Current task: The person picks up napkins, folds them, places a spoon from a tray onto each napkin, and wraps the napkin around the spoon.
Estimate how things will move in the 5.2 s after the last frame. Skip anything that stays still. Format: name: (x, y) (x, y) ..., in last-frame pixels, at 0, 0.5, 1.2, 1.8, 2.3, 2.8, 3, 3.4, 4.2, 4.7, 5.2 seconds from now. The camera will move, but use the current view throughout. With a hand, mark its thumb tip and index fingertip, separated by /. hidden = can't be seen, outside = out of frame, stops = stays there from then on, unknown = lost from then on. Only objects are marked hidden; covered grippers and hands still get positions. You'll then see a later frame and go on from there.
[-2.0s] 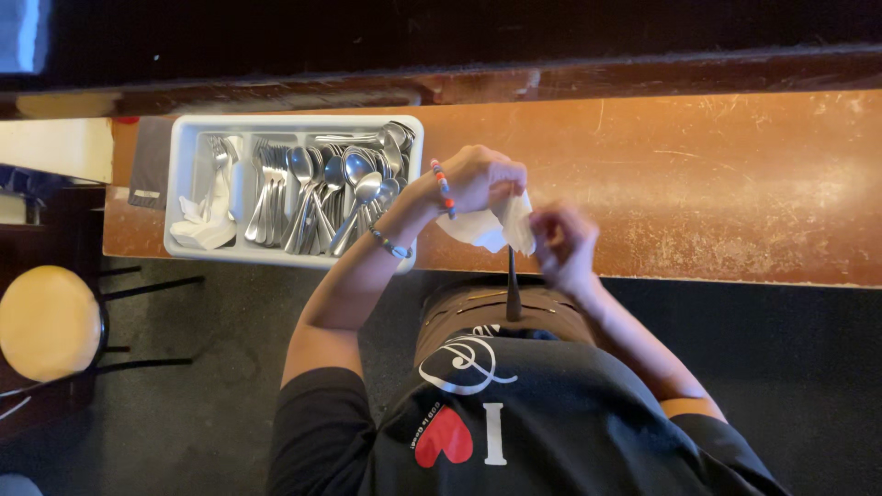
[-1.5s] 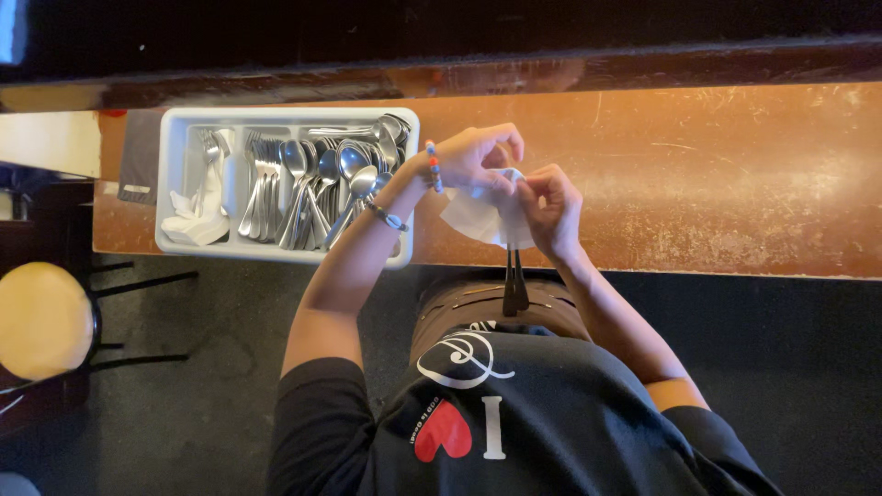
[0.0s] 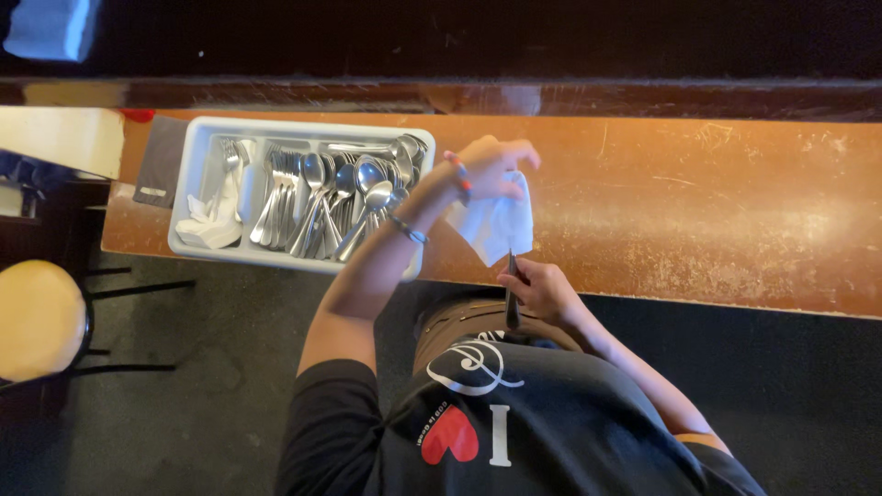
left hand: (519, 196)/(537, 156) (512, 196)/(541, 137) (512, 198)/(534, 136) (502, 196)/(490, 193) (514, 221)/(507, 201) (500, 228)/(493, 228) (507, 259)/(504, 258) (526, 269)/(509, 269) (507, 275)/(521, 267) (480, 229)/(479, 234) (523, 206)/(523, 201)
right hand: (503, 277)/(507, 277) (501, 280)/(509, 292) (545, 218)/(547, 204) (506, 192)/(517, 183) (520, 203)/(515, 182) (523, 191)/(524, 179) (525, 190)/(525, 178) (526, 188)/(527, 175) (530, 189)/(529, 180) (528, 193)/(527, 182) (525, 201)/(537, 194)

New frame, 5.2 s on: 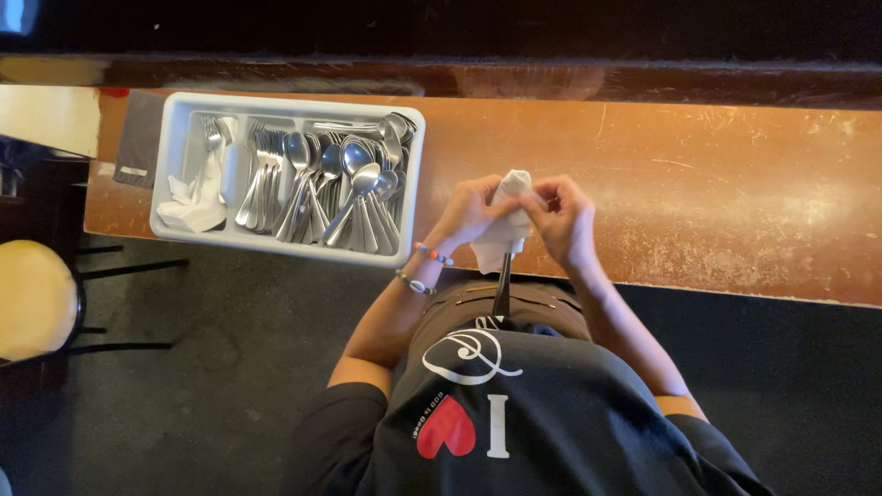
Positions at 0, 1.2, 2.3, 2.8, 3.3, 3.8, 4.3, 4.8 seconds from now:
spoon and fork in a white napkin: (503, 231) (506, 208) (498, 195) (487, 193) (489, 190) (487, 190) (448, 189) (436, 170)
left hand: (519, 201)/(519, 196) (511, 176)/(503, 167) (489, 177)/(488, 159) (483, 182)/(486, 170) (487, 181)/(494, 172) (480, 179)/(477, 164) (469, 177)/(463, 159) (461, 169)/(447, 186)
right hand: (522, 196)/(534, 190) (515, 187)/(521, 185) (489, 235)/(496, 207) (499, 218)/(490, 191) (505, 197)/(505, 190) (510, 231)/(500, 234) (494, 242)/(491, 256) (496, 237)/(488, 249)

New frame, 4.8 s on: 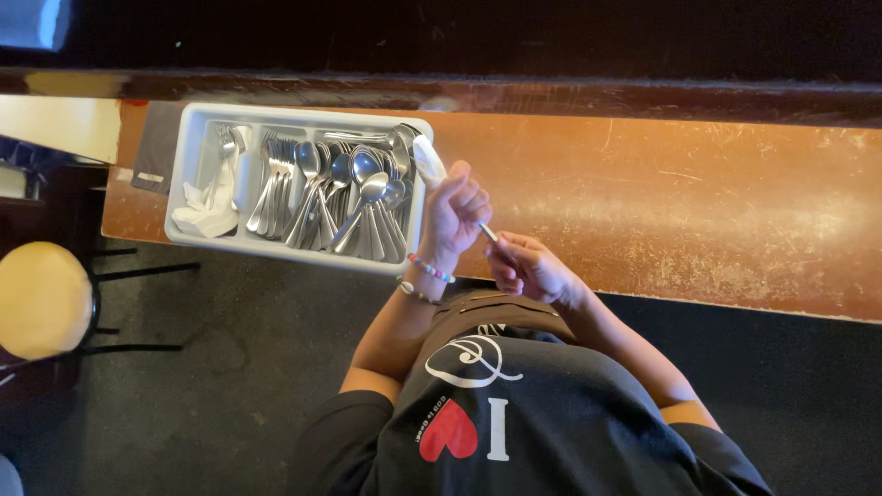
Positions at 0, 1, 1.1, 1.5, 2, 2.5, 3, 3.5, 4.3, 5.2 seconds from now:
spoon and fork in a white napkin: (438, 176) (437, 187) (437, 189) (410, 205) (406, 208) (351, 82) outside outside hidden hidden
left hand: (464, 175)/(450, 191) (480, 196)/(458, 212) (479, 195)/(457, 212) (460, 195)/(443, 221) (439, 221)/(432, 243) (427, 56)/(410, 106) outside outside outside outside/(184, 2)
right hand: (500, 242)/(492, 254) (494, 250)/(496, 268) (491, 252)/(494, 269) (476, 254)/(488, 255) (493, 255)/(494, 280) (478, 160)/(472, 146) outside outside unknown

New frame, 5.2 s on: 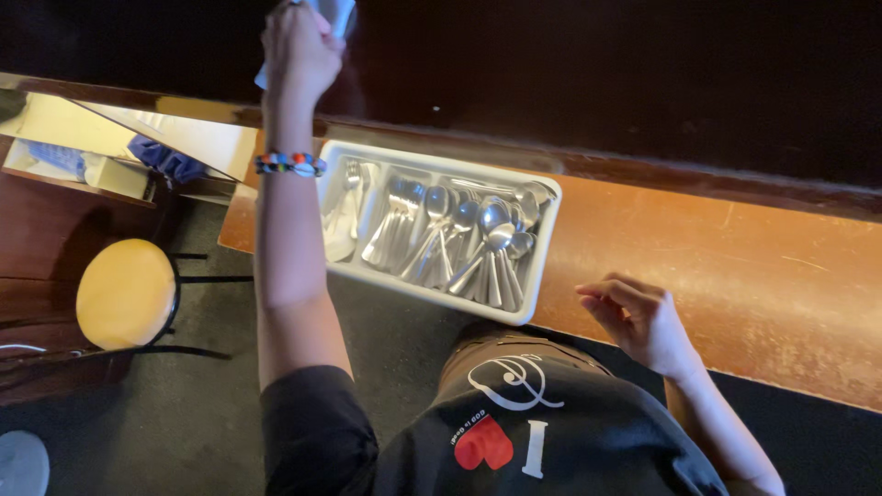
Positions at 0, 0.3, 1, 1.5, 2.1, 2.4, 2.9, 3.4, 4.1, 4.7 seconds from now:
small stack of folded white napkins: (325, 25) (312, 37) (500, 159) (598, 240) (595, 244) (592, 241) (526, 216) (531, 229) stops
white paper napkin: hidden hidden hidden hidden hidden hidden (551, 239) (561, 238) (614, 215) (614, 215)
white paper napkin: hidden hidden hidden hidden hidden (572, 245) (575, 271) (613, 277) (628, 274) (625, 273)
left hand: (328, 36)/(326, 41) (293, 27)/(298, 32) (415, 154)/(412, 147) (556, 258)/(562, 258) (558, 260)/(563, 264) (560, 264)/(559, 264) (515, 238)/(514, 231) (543, 286)/(540, 272) (601, 266)/(607, 260) (612, 264)/(612, 268)
right hand: (585, 300)/(581, 291) (581, 313)/(577, 303) (582, 305)/(588, 264) (573, 272)/(582, 261) (575, 260)/(572, 261) (575, 261)/(569, 263) (598, 266)/(591, 268) (632, 273)/(629, 275) (646, 274)/(637, 274) (636, 267)/(631, 267)

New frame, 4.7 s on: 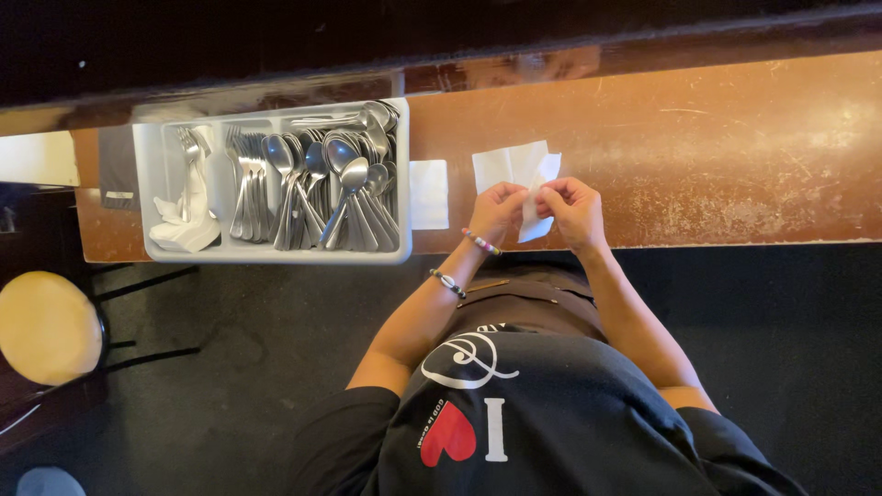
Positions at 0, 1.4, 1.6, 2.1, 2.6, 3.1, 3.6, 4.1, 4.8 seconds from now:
small stack of folded white napkins: (429, 194) (429, 194) (429, 194) (429, 194) (429, 194) (429, 194) (429, 194) (420, 174) (431, 170)
white paper napkin: (506, 169) (506, 169) (506, 169) (506, 169) (478, 154) (485, 156) (490, 157) (506, 155) (514, 153)
white paper napkin: (539, 197) (517, 188) (512, 187) (508, 189) (504, 191) (507, 191) (507, 192) (514, 189) (526, 180)
left hand: (525, 191)/(527, 194) (482, 182)/(481, 184) (481, 182)/(477, 187) (482, 201)/(471, 189) (486, 205)/(472, 188) (486, 204)/(473, 205) (480, 198)/(473, 202) (457, 191)/(442, 183) (444, 196)/(441, 198)
right hand: (545, 189)/(542, 190) (555, 186)/(559, 180) (549, 182)/(560, 174) (537, 188)/(553, 172) (532, 187)/(548, 170) (534, 187)/(553, 169) (535, 189)/(553, 172) (512, 222)/(517, 196) (483, 203)/(487, 180)

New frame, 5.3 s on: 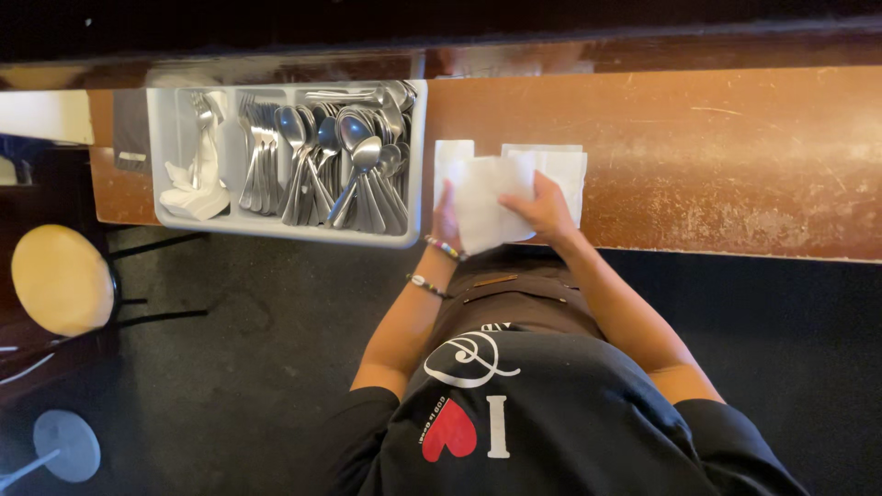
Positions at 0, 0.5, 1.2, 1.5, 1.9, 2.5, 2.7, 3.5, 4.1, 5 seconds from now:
white paper napkin: (495, 201) (540, 200) (555, 199) (554, 199) (550, 196) (574, 191) stops
metal spoon: hidden hidden hidden hidden hidden hidden (414, 144) (554, 147) (520, 188) (508, 219)
metal fork: hidden hidden hidden hidden hidden hidden hidden hidden (307, 147) (502, 207)
left hand: (457, 186)/(481, 174) (467, 172)/(436, 143) (496, 212)/(508, 188) (515, 221)/(533, 204) (513, 219)/(529, 198) (391, 169)/(384, 162) (414, 183)/(406, 169) (427, 186)/(404, 172) (316, 137)/(303, 136) (495, 175)/(499, 162)
right hand: (504, 198)/(508, 182) (548, 200)/(554, 185) (561, 193)/(573, 179) (563, 193)/(575, 183) (562, 204)/(567, 191) (449, 174)/(449, 167) (419, 144)/(426, 127) (566, 134)/(566, 133) (521, 192)/(517, 184) (507, 227)/(501, 205)

